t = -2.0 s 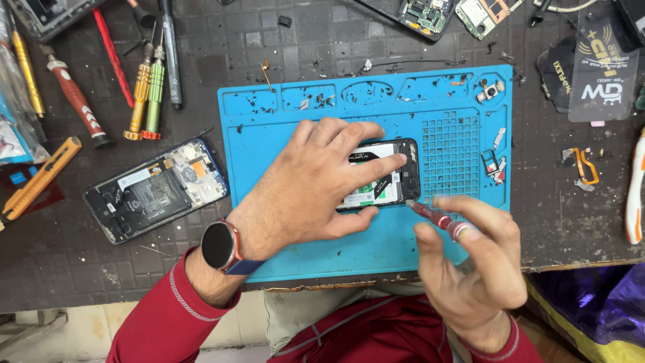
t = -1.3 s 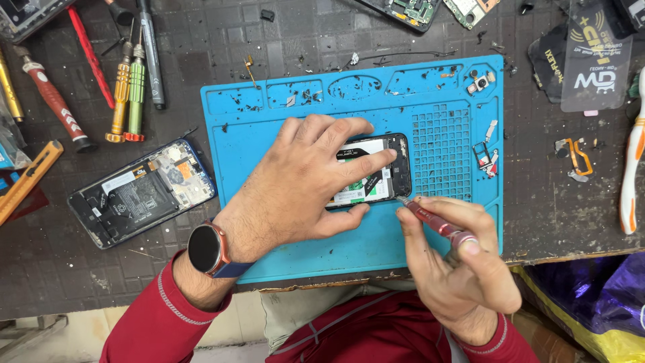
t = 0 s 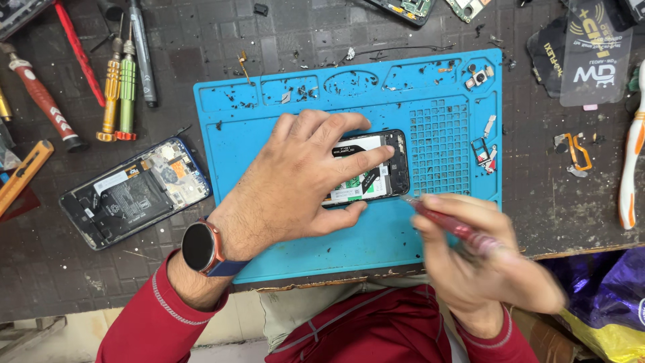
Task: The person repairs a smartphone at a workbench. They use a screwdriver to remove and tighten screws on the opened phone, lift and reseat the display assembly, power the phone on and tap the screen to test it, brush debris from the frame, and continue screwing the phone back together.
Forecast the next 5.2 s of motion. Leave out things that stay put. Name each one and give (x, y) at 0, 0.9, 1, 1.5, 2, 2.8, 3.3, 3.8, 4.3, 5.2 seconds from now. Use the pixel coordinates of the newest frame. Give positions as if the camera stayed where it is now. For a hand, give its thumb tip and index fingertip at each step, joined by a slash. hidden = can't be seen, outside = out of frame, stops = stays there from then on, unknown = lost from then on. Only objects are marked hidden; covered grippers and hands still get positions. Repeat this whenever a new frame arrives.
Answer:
pink-red metal precision screwdriver: (453, 225) (557, 208) (565, 212) (485, 143) (481, 140) (468, 165) (443, 160) (441, 163) (447, 163) (440, 165)
left hand: (357, 206)/(388, 151) (360, 203)/(391, 149) (360, 203)/(392, 149) (362, 204)/(392, 149) (362, 204)/(393, 150) (364, 205)/(394, 149) (364, 209)/(395, 154) (365, 209)/(393, 161) stops
right hand: (428, 207)/(492, 217) (520, 201)/(616, 229) (519, 200)/(625, 219) (466, 143)/(538, 118) (460, 138)/(535, 113) (432, 159)/(504, 159) (410, 168)/(451, 160) (431, 174)/(469, 157) (429, 169)/(466, 163) (417, 176)/(456, 167)

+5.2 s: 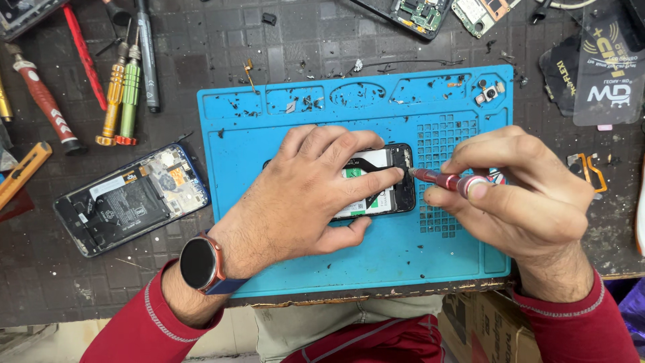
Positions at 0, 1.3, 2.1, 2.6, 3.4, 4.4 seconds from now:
pink-red metal precision screwdriver: (447, 182) (597, 231) (555, 197) (485, 123) (474, 129) (457, 190)
left hand: (361, 224)/(398, 175) (359, 221)/(392, 173) (363, 222)/(392, 165) (367, 224)/(392, 154) (368, 223)/(391, 155) (373, 223)/(398, 161)
right hand: (423, 192)/(464, 184) (565, 220)/(621, 227) (513, 202)/(629, 172) (443, 144)/(526, 66) (431, 151)/(509, 87) (438, 186)/(481, 162)

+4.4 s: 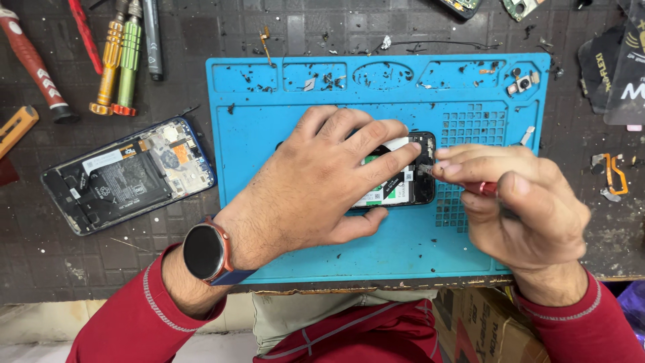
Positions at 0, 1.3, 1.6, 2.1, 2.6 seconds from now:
pink-red metal precision screwdriver: (478, 186) (461, 190) (462, 187) (463, 180) (470, 184)
left hand: (380, 213)/(413, 150) (373, 219)/(405, 153) stops
right hand: (453, 179)/(512, 158) (441, 199)/(495, 197) (441, 199)/(491, 194) (449, 186)/(502, 176) (451, 194)/(506, 189)

